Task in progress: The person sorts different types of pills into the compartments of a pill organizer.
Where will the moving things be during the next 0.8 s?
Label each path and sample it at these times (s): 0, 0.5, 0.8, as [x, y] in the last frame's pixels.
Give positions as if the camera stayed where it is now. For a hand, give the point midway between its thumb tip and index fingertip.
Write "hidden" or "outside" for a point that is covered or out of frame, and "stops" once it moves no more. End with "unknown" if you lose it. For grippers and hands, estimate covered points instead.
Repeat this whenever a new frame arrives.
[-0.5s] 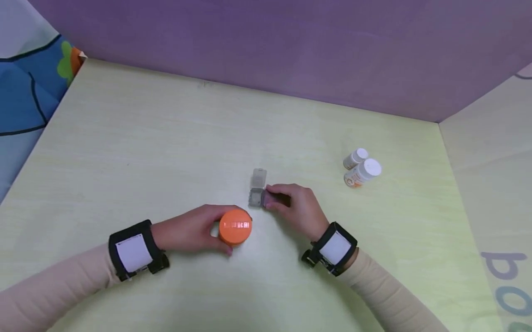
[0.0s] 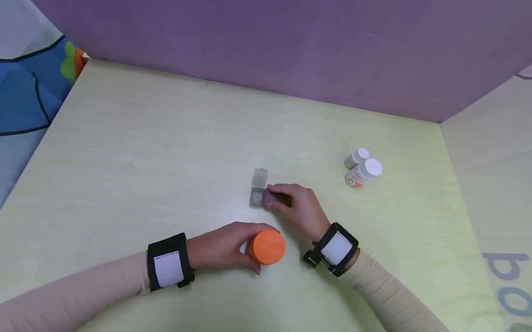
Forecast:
right hand: [264, 196] [265, 195] [275, 189]

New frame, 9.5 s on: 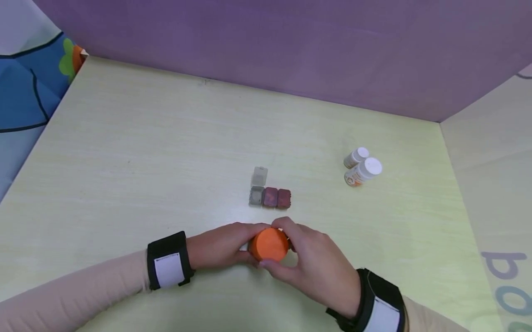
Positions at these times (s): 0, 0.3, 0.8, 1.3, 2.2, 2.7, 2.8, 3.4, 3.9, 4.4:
orange bottle cap: [271, 244] [271, 245] [271, 244] [272, 246] [299, 237] [318, 246] [320, 248] [333, 258] [328, 263] [327, 264]
right hand: [263, 244] [264, 245] [263, 244] [263, 243] [294, 234] [310, 242] [312, 243] [322, 255] [317, 257] [311, 257]

